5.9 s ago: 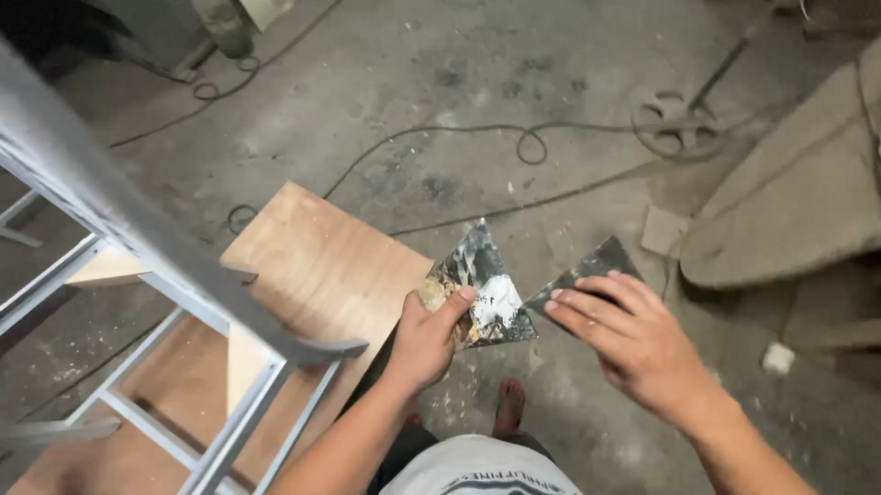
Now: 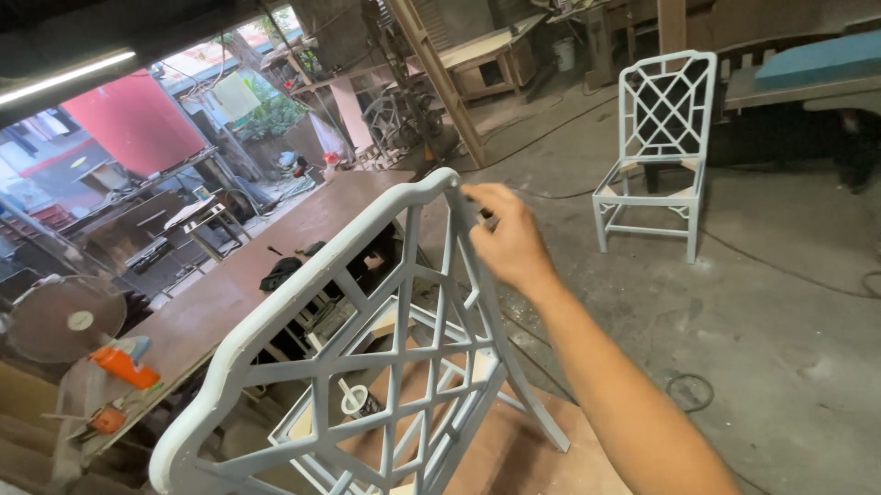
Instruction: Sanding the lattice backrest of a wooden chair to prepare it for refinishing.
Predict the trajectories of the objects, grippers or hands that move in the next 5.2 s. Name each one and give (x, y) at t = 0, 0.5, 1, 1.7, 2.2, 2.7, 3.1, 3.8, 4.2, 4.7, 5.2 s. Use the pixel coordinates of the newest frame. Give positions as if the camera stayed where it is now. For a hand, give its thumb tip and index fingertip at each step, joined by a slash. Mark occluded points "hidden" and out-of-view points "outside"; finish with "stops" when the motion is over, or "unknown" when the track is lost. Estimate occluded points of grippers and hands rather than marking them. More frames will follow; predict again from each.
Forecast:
metal scraper loaded with white putty: hidden hidden hidden (372, 410) (384, 410) (389, 399) (389, 385) stops
dark metal scraper with wooden grip: (478, 209) (625, 189) (556, 185) (503, 158) (505, 132) (479, 93) (465, 86) (470, 89) (480, 87) (481, 92) (459, 96)
right hand: (486, 232)/(463, 192) (633, 174)/(642, 167) (575, 199)/(553, 180) (513, 171)/(497, 176) (519, 154)/(499, 160) (498, 116)/(481, 133) (490, 127)/(473, 140) (501, 122)/(477, 140) (504, 125)/(481, 139) (504, 134)/(482, 148) (488, 121)/(466, 144)

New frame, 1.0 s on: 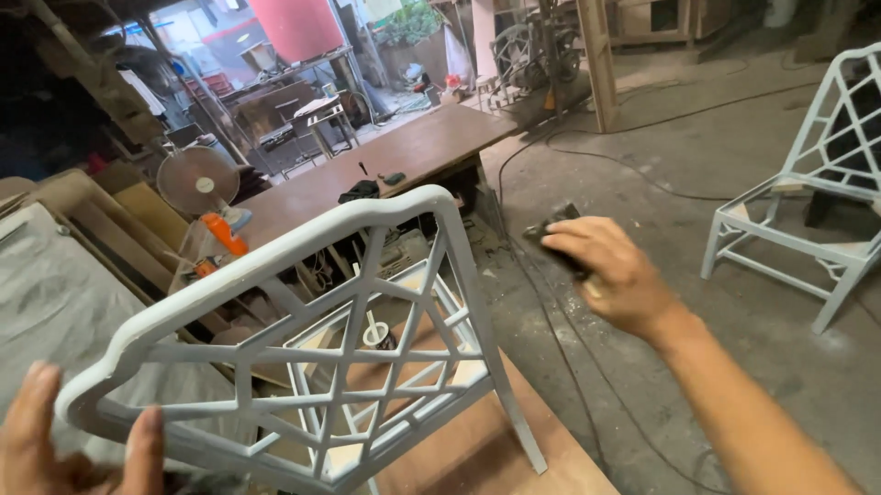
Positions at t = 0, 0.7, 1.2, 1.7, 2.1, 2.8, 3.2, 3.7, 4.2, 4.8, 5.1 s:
metal scraper loaded with white putty: hidden (230, 427) (236, 433) (241, 427) (245, 415) (247, 407) (247, 407) (246, 411) (246, 411) (228, 435) outside
dark metal scraper with wooden grip: (557, 241) (505, 188) (511, 161) (472, 113) (448, 105) (463, 106) (473, 107) (466, 117) (445, 112) (566, 177) (584, 209)
right hand: (579, 262)/(549, 236) (513, 207)/(488, 210) (518, 193)/(488, 195) (490, 147)/(458, 165) (468, 163)/(440, 175) (493, 155)/(455, 172) (493, 162)/(456, 173) (482, 176)/(449, 187) (477, 150)/(437, 174) (582, 174)/(584, 149) (591, 213)/(579, 215)

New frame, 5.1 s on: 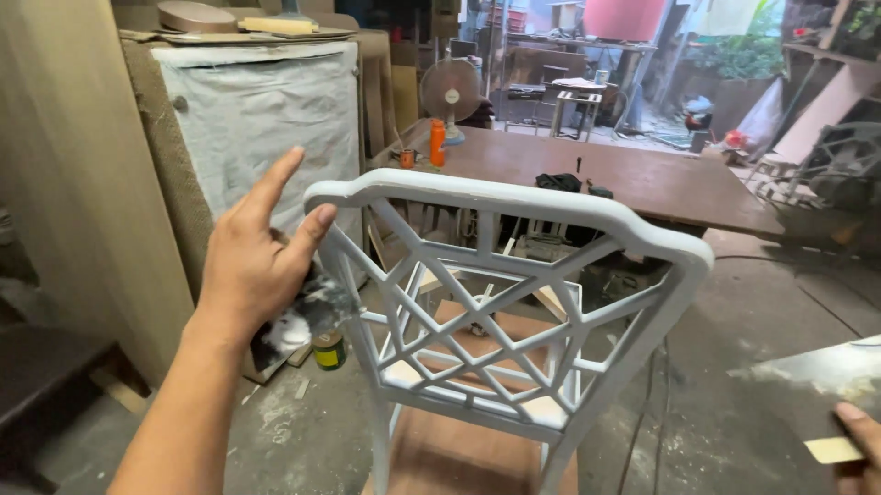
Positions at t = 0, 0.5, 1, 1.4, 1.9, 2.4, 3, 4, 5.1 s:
metal scraper loaded with white putty: (303, 316) (277, 330) (309, 332) (303, 325) stops
dark metal scraper with wooden grip: (830, 392) (657, 313) (620, 312) (618, 303) (558, 267) (668, 308) (567, 278) (631, 301) (602, 285)
left hand: (328, 211)/(303, 153) (306, 263)/(310, 233) (334, 259)/(329, 274) (335, 259)/(319, 273) (335, 257)/(341, 261) (338, 255)/(341, 265) (336, 255)/(344, 256) (338, 254)/(336, 266) (336, 254)/(334, 267)
right hand: (837, 403)/(815, 391) (644, 340)/(678, 284) (614, 337)/(643, 276) (602, 325)/(631, 270) (553, 282)/(584, 241) (632, 332)/(670, 278) (575, 289)/(553, 258) (607, 325)/(646, 273) (577, 313)/(622, 262)

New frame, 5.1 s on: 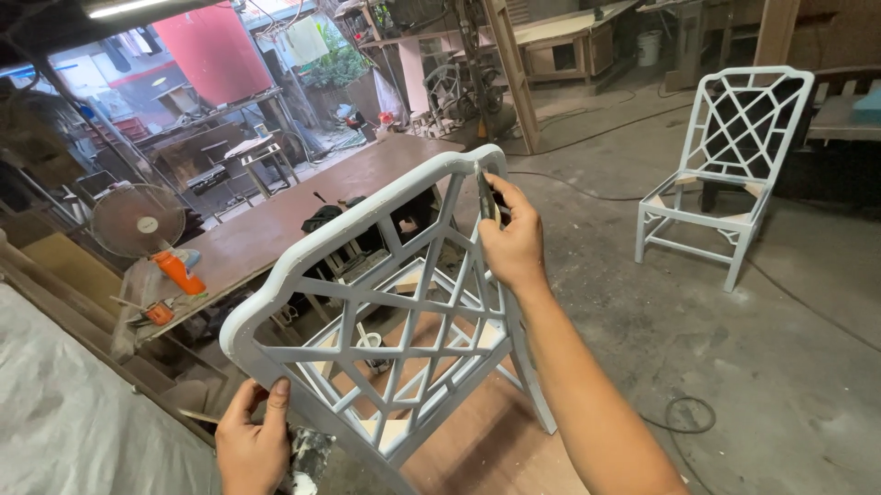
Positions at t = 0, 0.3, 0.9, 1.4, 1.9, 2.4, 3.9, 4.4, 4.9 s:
dark metal scraper with wooden grip: (487, 197) (470, 207) (439, 209) (480, 207) (486, 198) (479, 179) (433, 226) (445, 232) (411, 228)
left hand: (281, 377)/(284, 395) (281, 379)/(284, 387) (281, 378)/(283, 391) (281, 380)/(282, 380) (280, 381)/(281, 377) (279, 382)/(282, 381) stops
right hand: (492, 222)/(483, 177) (472, 226)/(462, 178) (448, 230)/(436, 189) (484, 224)/(460, 183) (493, 189)/(493, 188) (498, 194)/(460, 166) (447, 242)/(425, 201) (451, 248)/(429, 204) (436, 255)/(413, 209)

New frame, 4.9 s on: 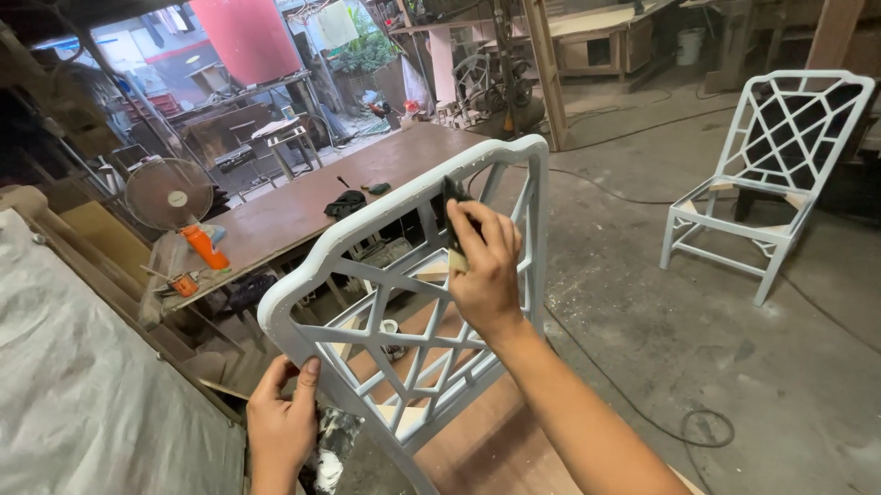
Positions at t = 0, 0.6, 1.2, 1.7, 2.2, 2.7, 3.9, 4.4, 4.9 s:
metal scraper loaded with white putty: (333, 447) (333, 448) (336, 436) (341, 438) outside outside outside (404, 472) outside
dark metal scraper with wooden grip: (450, 217) (482, 201) (530, 212) (504, 203) (559, 326) (527, 458) outside outside (593, 447)
left hand: (312, 359)/(314, 364) (311, 362)/(313, 367) (310, 360)/(310, 380) (313, 361)/(302, 396) (280, 458)/(259, 426) outside outside (396, 491)/(415, 471) outside
right hand: (473, 247)/(455, 198) (494, 235)/(470, 182) (529, 232)/(519, 181) (510, 225)/(495, 175) (571, 324)/(575, 311) (537, 470)/(530, 441) outside outside (599, 441)/(598, 438)

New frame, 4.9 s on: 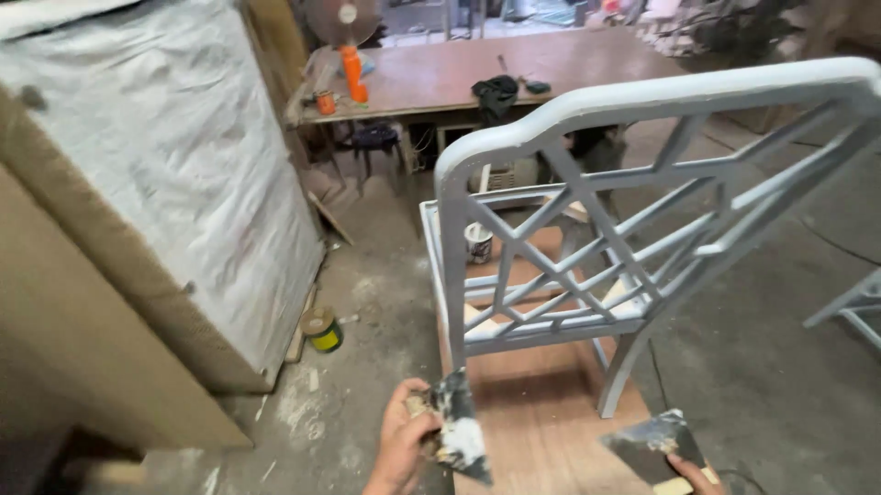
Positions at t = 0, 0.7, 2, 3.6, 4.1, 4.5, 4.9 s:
metal scraper loaded with white putty: (454, 426) (433, 314) (449, 317) (485, 382) (497, 382) (470, 361) (439, 336)
dark metal scraper with wooden grip: (661, 451) (870, 200) (863, 165) (552, 413) (581, 418) (873, 234) outside
left hand: (440, 416)/(427, 388) (458, 251)/(440, 214) (467, 249)/(458, 249) (468, 364)/(484, 364) (480, 365)/(488, 354) unknown
right hand: (672, 450)/(670, 446) (864, 212)/outside (834, 186)/outside (573, 457)/(531, 401) (599, 436)/(566, 398) (856, 256)/outside (874, 205)/outside

